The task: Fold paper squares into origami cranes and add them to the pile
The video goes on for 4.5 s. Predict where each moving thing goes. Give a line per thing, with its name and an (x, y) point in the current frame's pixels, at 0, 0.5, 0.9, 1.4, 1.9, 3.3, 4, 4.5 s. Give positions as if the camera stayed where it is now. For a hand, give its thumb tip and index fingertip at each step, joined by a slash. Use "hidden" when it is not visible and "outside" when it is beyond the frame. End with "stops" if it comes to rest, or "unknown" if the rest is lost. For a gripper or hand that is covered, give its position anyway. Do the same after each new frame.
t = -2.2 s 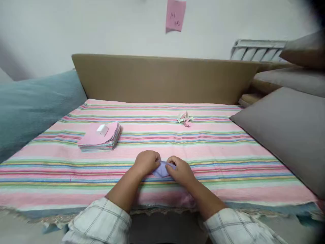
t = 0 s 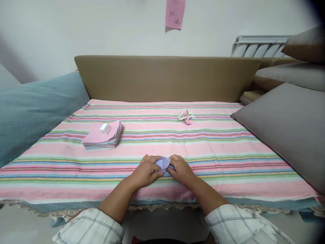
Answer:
purple origami paper: (163, 165) (163, 164) (164, 165) (165, 166) (169, 167) (167, 166) (169, 167) (170, 167)
left hand: (163, 174)/(163, 176) (161, 176)/(163, 174) (162, 176)/(164, 175) (163, 174)/(168, 160) (168, 168)/(172, 163) (168, 173)/(164, 175) (168, 172)/(164, 173) (168, 169)/(165, 171)
right hand: (167, 167)/(165, 166) (166, 172)/(165, 167) (165, 173)/(165, 168) (170, 169)/(167, 157) (173, 165)/(169, 164) (171, 171)/(170, 173) (174, 170)/(176, 172) (177, 170)/(176, 172)

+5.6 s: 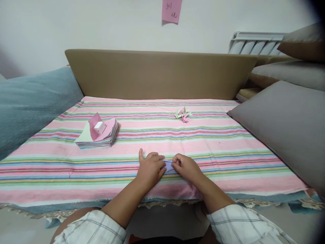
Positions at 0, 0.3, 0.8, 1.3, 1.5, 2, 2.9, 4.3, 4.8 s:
left hand: (165, 169)/(167, 168) (164, 166)/(168, 166) (164, 168)/(171, 170) (165, 169)/(170, 170) (167, 170)/(170, 170) (169, 180)/(176, 168) stops
right hand: (174, 164)/(174, 165) (176, 165)/(172, 165) (175, 166)/(171, 166) (174, 167)/(172, 167) (174, 169)/(171, 167) (174, 168)/(172, 168) (175, 167)/(175, 169) (176, 168)/(173, 168) (179, 168)/(179, 172)

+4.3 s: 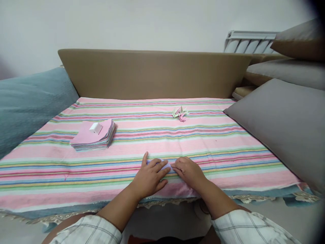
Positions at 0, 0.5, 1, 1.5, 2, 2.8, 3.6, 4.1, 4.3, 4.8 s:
purple origami paper: (168, 165) (168, 166) (167, 165) (161, 166) (158, 167) (157, 166) stops
left hand: (168, 181)/(172, 170) (168, 181)/(172, 170) (169, 182)/(172, 169) (159, 164)/(158, 162) (150, 166)/(154, 166) unknown
right hand: (173, 167)/(171, 167) (176, 168)/(177, 171) (173, 168)/(168, 165) (167, 167)/(164, 163) (166, 167)/(163, 164) (163, 166)/(163, 166) (163, 167)/(159, 162) unknown

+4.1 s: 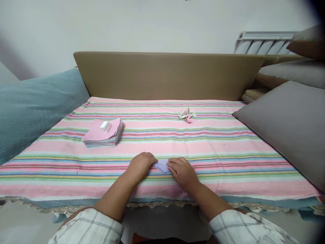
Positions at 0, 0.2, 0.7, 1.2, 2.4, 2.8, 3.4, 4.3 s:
left hand: (152, 163)/(158, 163) (154, 161)/(159, 159) (160, 177)/(164, 170) (156, 175)/(156, 167) (152, 169)/(149, 169) (152, 169)/(149, 170) (152, 170)/(154, 160) (153, 166)/(159, 165)

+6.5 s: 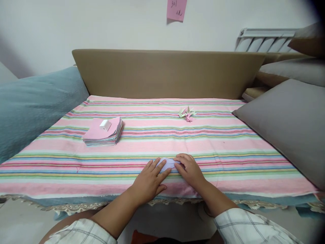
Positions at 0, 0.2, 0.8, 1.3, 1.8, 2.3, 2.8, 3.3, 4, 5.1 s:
left hand: (165, 187)/(172, 170) (166, 187)/(172, 170) (167, 187)/(173, 168) (166, 183)/(169, 167) (161, 167)/(162, 166) (167, 173)/(169, 160) (171, 183)/(172, 162) (171, 184)/(169, 166) stops
right hand: (176, 163)/(173, 160) (175, 163)/(173, 160) (176, 164)/(173, 158) (174, 169)/(168, 164) (171, 171)/(167, 164) (172, 156)/(170, 157) (163, 171)/(162, 156) (169, 179)/(169, 158) (178, 170)/(180, 161) (169, 175)/(171, 159)

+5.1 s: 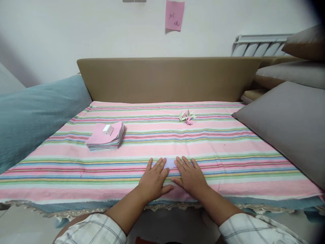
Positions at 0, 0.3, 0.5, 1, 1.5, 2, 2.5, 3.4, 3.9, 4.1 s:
right hand: (171, 178)/(173, 162) (178, 169)/(179, 158) (167, 177)/(166, 167) (166, 176)/(166, 167) (172, 168)/(174, 166) (172, 161)/(169, 164) (170, 162)/(171, 165) (179, 165)/(174, 163) (178, 165)/(173, 166) (184, 162)/(180, 164)

